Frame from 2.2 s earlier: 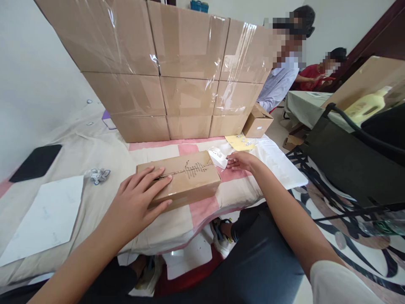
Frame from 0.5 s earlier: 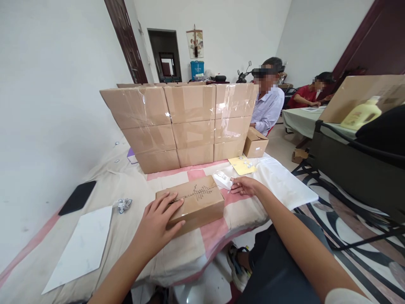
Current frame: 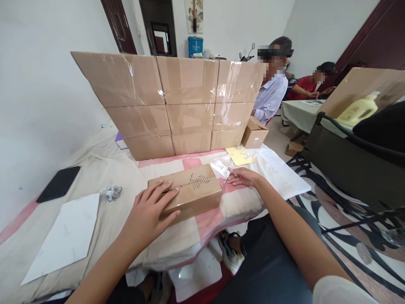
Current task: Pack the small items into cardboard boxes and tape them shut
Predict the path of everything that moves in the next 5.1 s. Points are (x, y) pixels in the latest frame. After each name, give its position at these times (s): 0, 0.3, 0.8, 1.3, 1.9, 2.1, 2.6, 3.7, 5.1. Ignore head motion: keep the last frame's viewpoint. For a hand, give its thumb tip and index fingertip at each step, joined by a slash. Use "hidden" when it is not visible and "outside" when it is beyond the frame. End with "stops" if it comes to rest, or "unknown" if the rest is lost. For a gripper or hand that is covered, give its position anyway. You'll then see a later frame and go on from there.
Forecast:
strip of clear tape: hidden hidden hidden (222, 165) (191, 217) (189, 217) (183, 221) (153, 190) (150, 196)
left hand: (175, 207)/(177, 192) (176, 207)/(177, 192) (175, 208)/(177, 192) (179, 205)/(180, 192) (193, 221)/(188, 208) (187, 218)/(186, 216) (175, 232)/(180, 233) (156, 195)/(153, 192) (150, 194)/(153, 180)
right hand: (228, 170)/(229, 177) (230, 172)/(229, 177) (228, 176)/(229, 177) (223, 165)/(227, 168) (199, 213)/(194, 222) (197, 212)/(189, 221) (194, 211)/(186, 212) (192, 192)/(188, 177) (192, 192)/(189, 177)

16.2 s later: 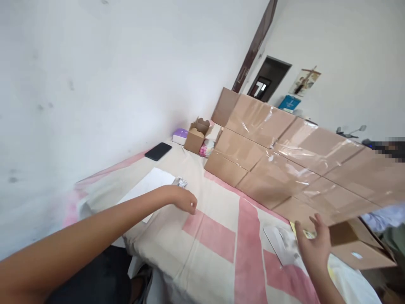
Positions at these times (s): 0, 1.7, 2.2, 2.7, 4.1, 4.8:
cardboard box with torn flaps: (196, 138) (233, 179) (261, 248) (265, 267) (260, 266) (262, 272)
purple tissue pack: (180, 136) hidden (287, 210) (310, 255) (287, 274) (247, 256)
right hand: (296, 221)/(311, 213) (258, 200)/(263, 216) (305, 268)/(293, 257) (255, 254)/(282, 200) (264, 239)/(255, 231) (248, 254)/(240, 251)

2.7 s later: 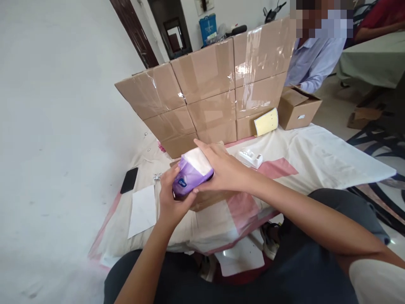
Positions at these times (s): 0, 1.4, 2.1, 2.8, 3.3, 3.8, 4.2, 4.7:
cardboard box with torn flaps: (206, 193) (219, 190) (220, 193) (220, 196) (223, 198) (225, 197) (224, 195) (218, 187)
purple tissue pack: (192, 172) (220, 185) (211, 191) (203, 176) (215, 179) (218, 182) (214, 191) (213, 191)
left hand: (195, 188)/(177, 168) (196, 208)/(200, 216) (197, 212)/(202, 219) (197, 212)/(199, 219) (197, 213)/(200, 217) (197, 212)/(201, 216) (196, 212)/(201, 217) (182, 205)/(174, 183)
right hand: (195, 192)/(193, 143) (207, 175)/(205, 173) (215, 189)/(213, 191) (208, 153)/(210, 159) (212, 155)/(219, 162) (213, 161)/(214, 168) (210, 178)/(211, 179) (231, 170)/(234, 173)

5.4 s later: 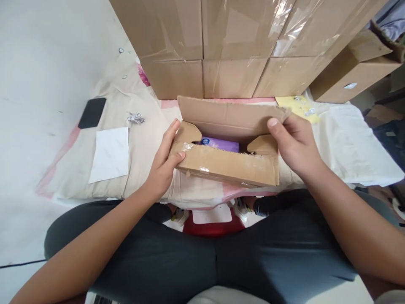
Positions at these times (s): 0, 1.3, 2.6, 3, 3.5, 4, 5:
cardboard box with torn flaps: (228, 148) (233, 154) (230, 155) stops
left hand: (185, 153)/(180, 125) (201, 173)/(212, 151) (199, 179)/(210, 156) stops
right hand: (269, 120)/(261, 123) (273, 136)/(280, 121) (269, 125)/(273, 126) (269, 123)/(276, 124) (274, 124)/(284, 125) (285, 131)/(289, 132) (286, 135)/(283, 124)

